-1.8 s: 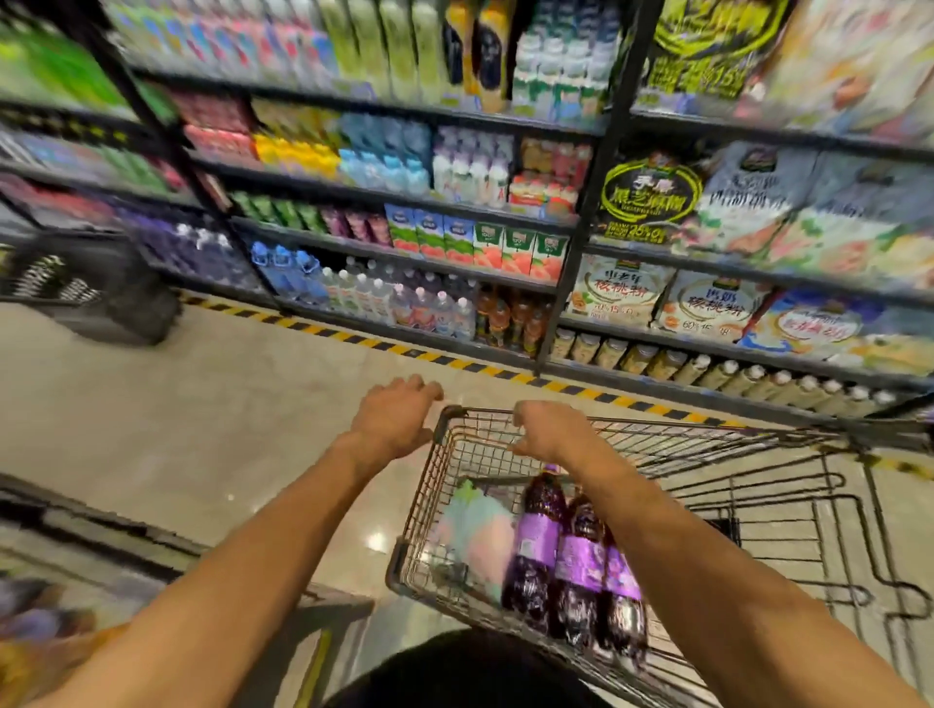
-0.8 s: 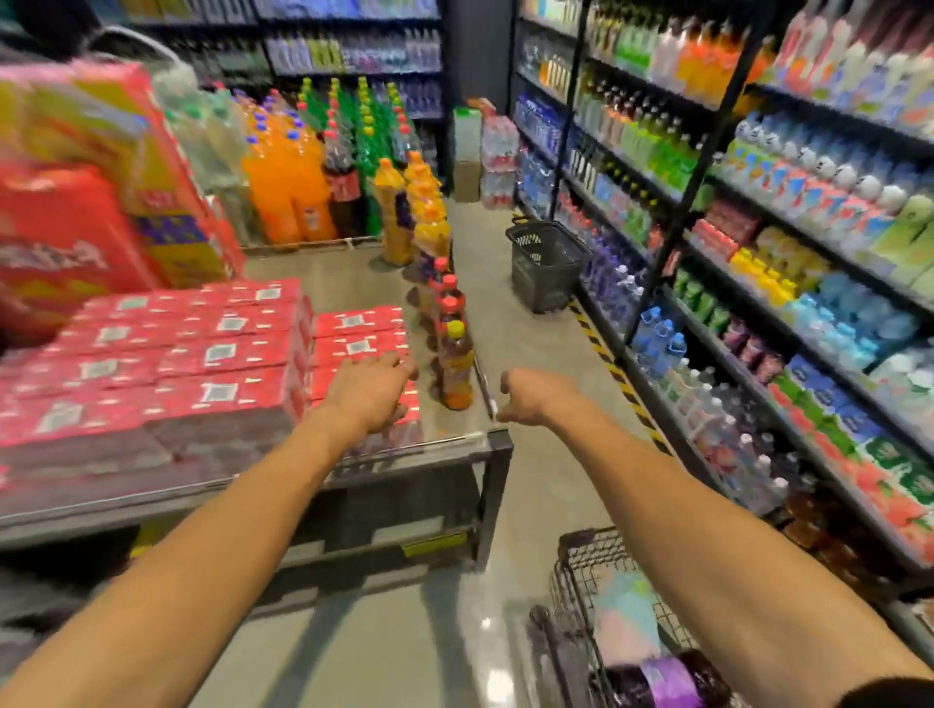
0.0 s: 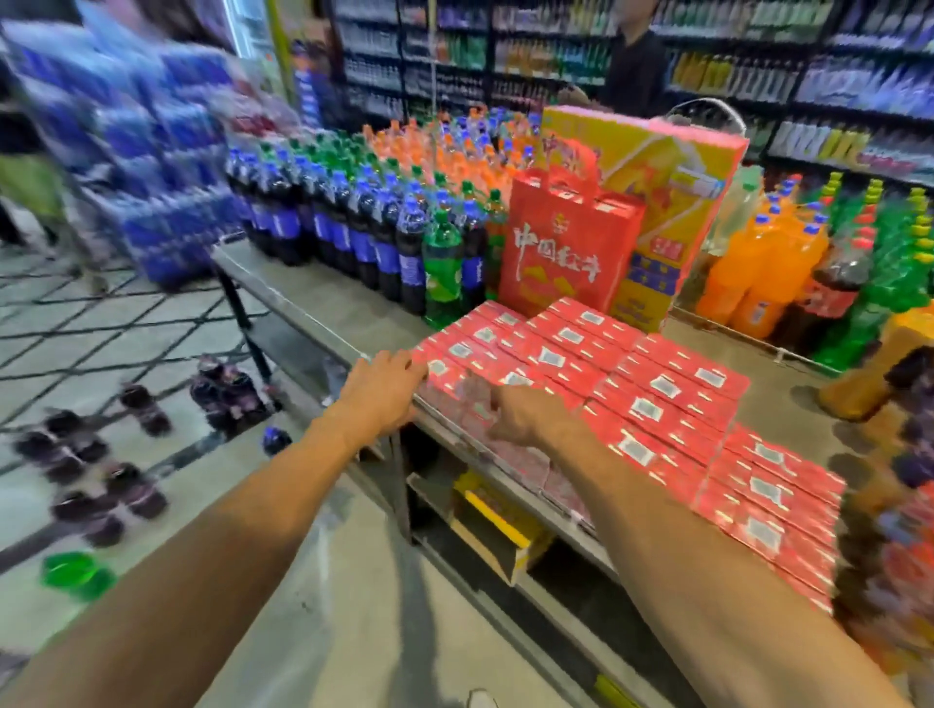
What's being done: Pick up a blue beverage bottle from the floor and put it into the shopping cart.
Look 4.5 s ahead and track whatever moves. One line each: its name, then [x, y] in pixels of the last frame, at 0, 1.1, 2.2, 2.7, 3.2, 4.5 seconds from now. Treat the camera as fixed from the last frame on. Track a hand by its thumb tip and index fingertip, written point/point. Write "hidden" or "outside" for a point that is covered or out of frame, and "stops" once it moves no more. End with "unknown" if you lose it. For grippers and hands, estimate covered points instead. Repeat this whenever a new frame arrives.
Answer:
blue-label Pepsi bottle: [276, 441] [276, 441] [276, 441] [276, 441] [276, 441] [175, 320]
left hand: [415, 410]/[420, 374] [158, 366]/[147, 347] [147, 325]/[139, 315] [177, 369]/[172, 366] [255, 437]/[249, 424] [169, 313]/[170, 300]
right hand: [492, 432]/[498, 415] [258, 341]/[256, 332] [210, 295]/[211, 291] [230, 346]/[236, 344] [278, 433]/[279, 423] [174, 315]/[169, 303]

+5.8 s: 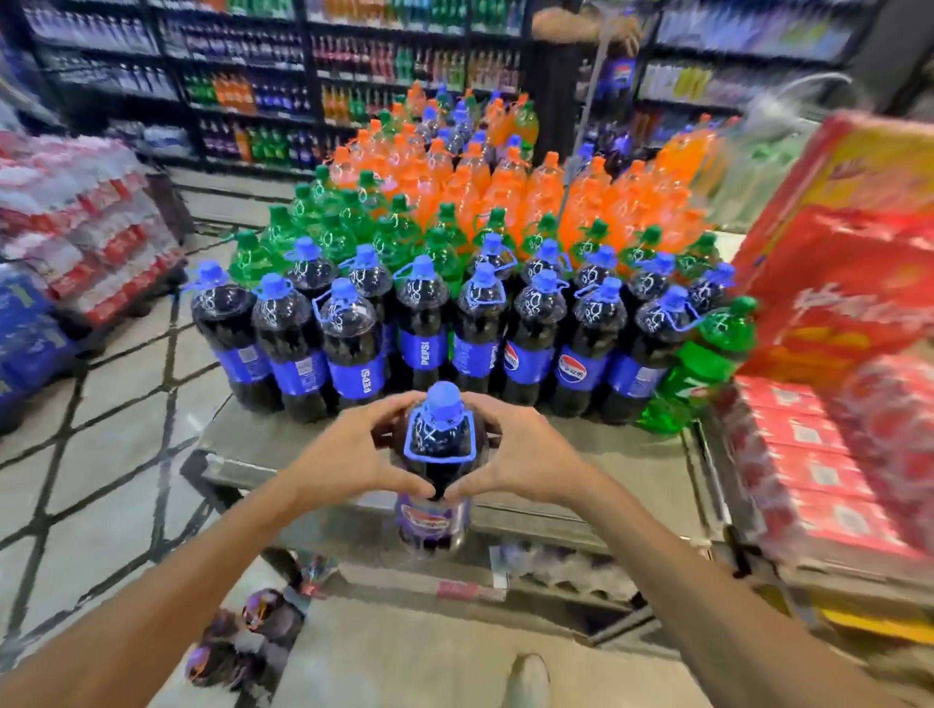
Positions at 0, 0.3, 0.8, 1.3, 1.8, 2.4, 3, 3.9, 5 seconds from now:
blue-label Pepsi bottle: [436, 470] [607, 483] outside outside outside outside outside outside outside
left hand: [423, 498]/[433, 405] [598, 498]/[639, 411] outside outside outside unknown
right hand: [446, 494]/[442, 405] [623, 506]/[647, 411] outside outside outside unknown

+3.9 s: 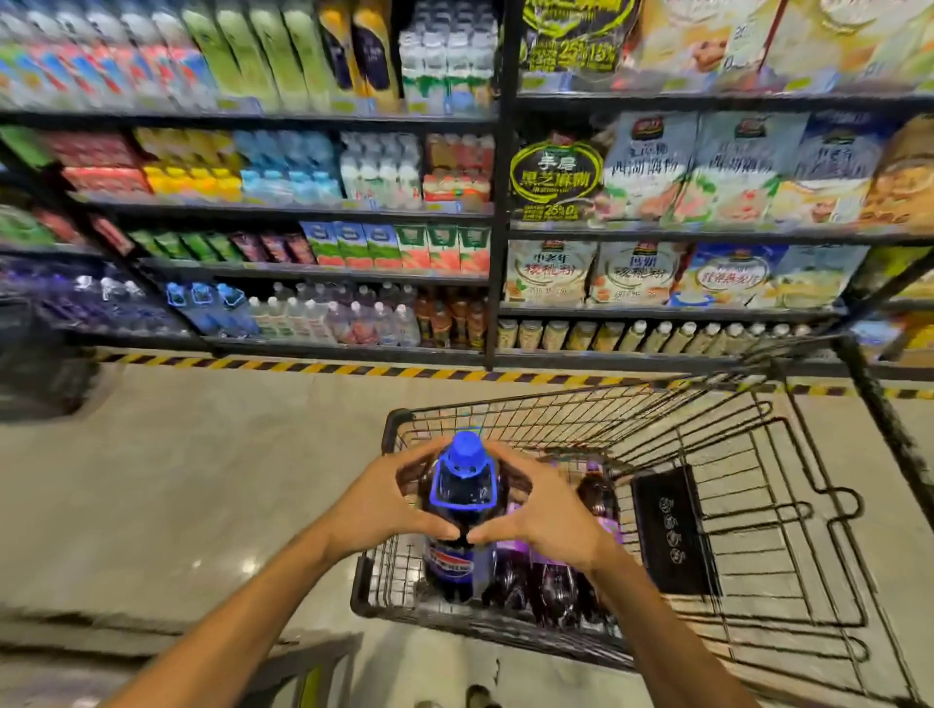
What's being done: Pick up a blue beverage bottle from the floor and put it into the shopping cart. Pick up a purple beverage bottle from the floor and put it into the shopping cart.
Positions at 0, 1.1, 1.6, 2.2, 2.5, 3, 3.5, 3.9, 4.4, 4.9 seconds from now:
blue-label Pepsi bottle: [460, 518] [455, 537] [459, 541] [459, 541] [459, 541] hidden hidden hidden hidden hidden
left hand: [446, 536]/[454, 448] [458, 477]/[454, 475] [410, 501]/[413, 476] [261, 523]/[235, 495] outside unknown
right hand: [470, 538]/[472, 447] [458, 491]/[465, 486] [458, 506]/[460, 490] [347, 467]/[336, 441] [201, 602]/[167, 574] outside unknown

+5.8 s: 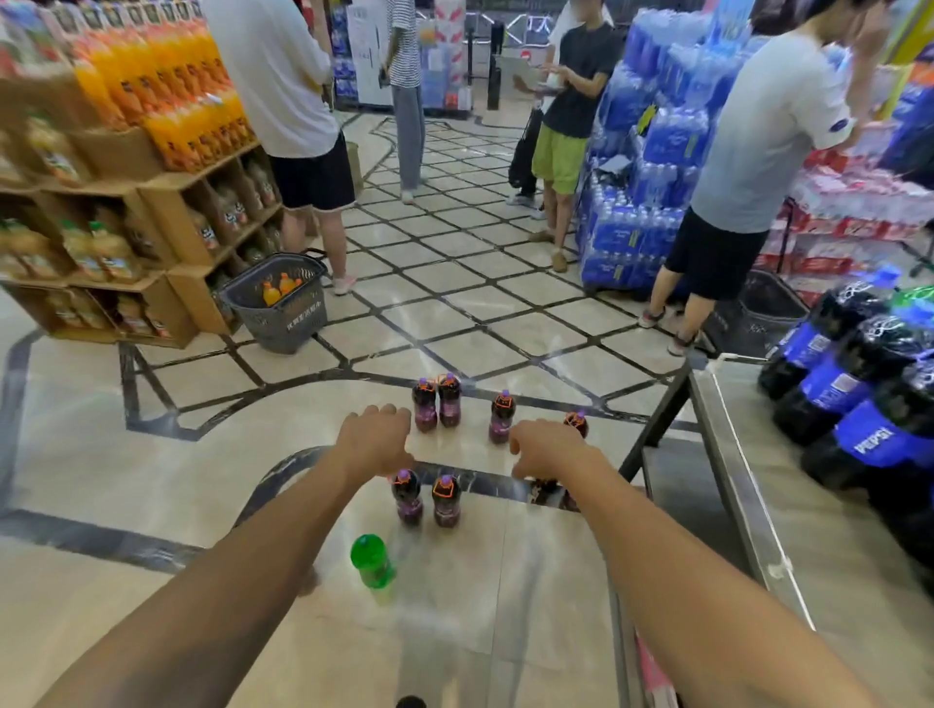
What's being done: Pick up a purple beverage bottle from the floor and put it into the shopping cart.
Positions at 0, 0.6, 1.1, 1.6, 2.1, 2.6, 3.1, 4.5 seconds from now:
purple-label soda bottle: [447, 499] [447, 499] [447, 499] [447, 508] [452, 492] [456, 383] [474, 325] outside
left hand: [415, 455]/[401, 426] [396, 391]/[384, 379] [416, 481]/[404, 467] [450, 500]/[438, 480] [451, 484]/[446, 460] [453, 365]/[457, 342] [469, 302]/[480, 272] [725, 700]/outside
right hand: [517, 471]/[517, 451] [480, 401]/[483, 391] [478, 477]/[484, 471] [446, 502]/[450, 475] [448, 483]/[453, 461] [449, 372]/[459, 347] [471, 302]/[485, 278] outside

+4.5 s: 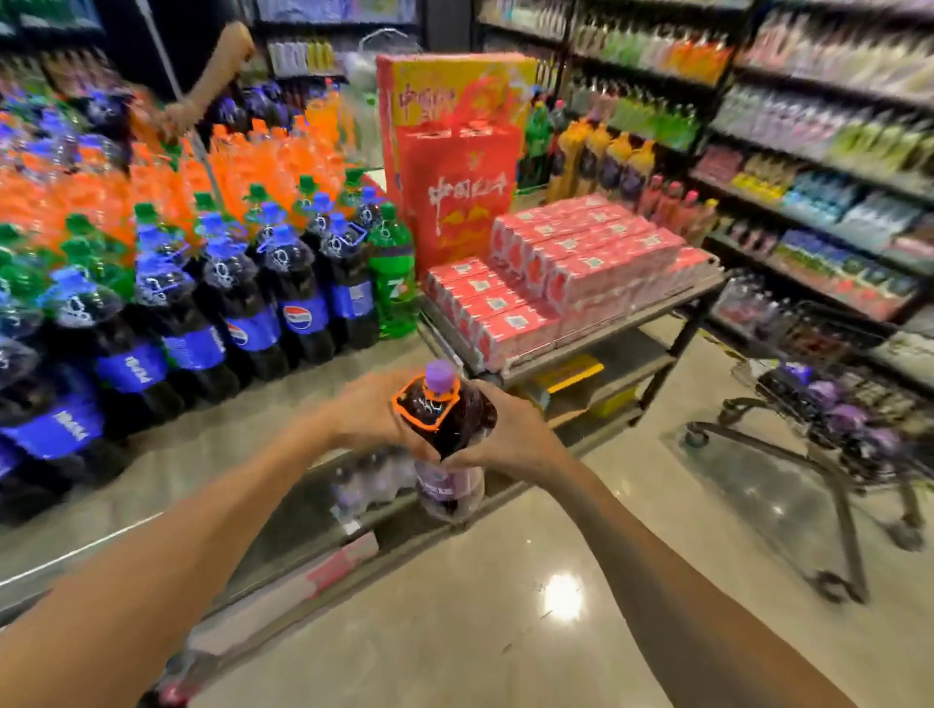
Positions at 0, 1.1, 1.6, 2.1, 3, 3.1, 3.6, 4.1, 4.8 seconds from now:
purple-label soda bottle: [445, 442] [719, 326] [815, 306] [867, 284] [931, 239] [933, 237] [895, 245] [846, 297] [802, 339]
left hand: [439, 462]/[454, 393] [712, 333]/[761, 302] [802, 311]/[846, 289] [857, 291]/[897, 272] [924, 245]/outside [926, 244]/outside [887, 250]/[916, 242] [845, 296]/[859, 287] [828, 328]/[821, 328]
right hand: [439, 461]/[451, 387] [709, 344]/[753, 321] [803, 318]/[839, 301] [852, 296]/[888, 283] [917, 254]/outside [919, 252]/outside [885, 253]/[911, 250] [843, 301]/[860, 298] [813, 337]/[813, 340]

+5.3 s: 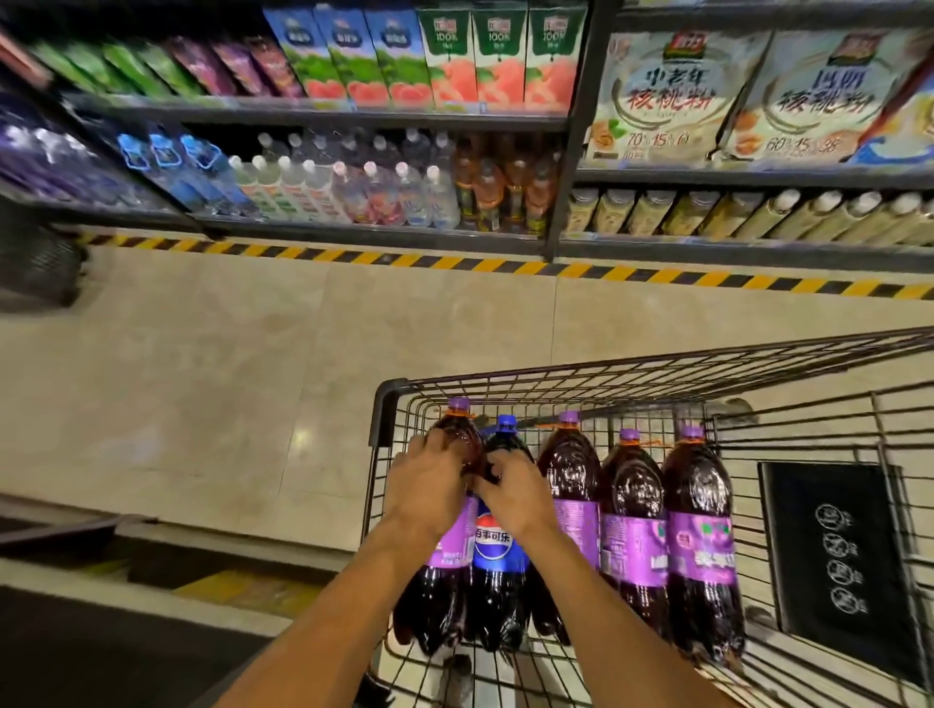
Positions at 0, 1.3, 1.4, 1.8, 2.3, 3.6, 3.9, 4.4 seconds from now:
purple-label soda bottle: [442, 531] [410, 602] [410, 602] [410, 602] hidden hidden hidden hidden
left hand: [456, 477]/[460, 445] outside/[105, 610] outside unknown
right hand: [460, 477]/[477, 466] [468, 566]/[454, 461] [397, 592]/[376, 483] unknown

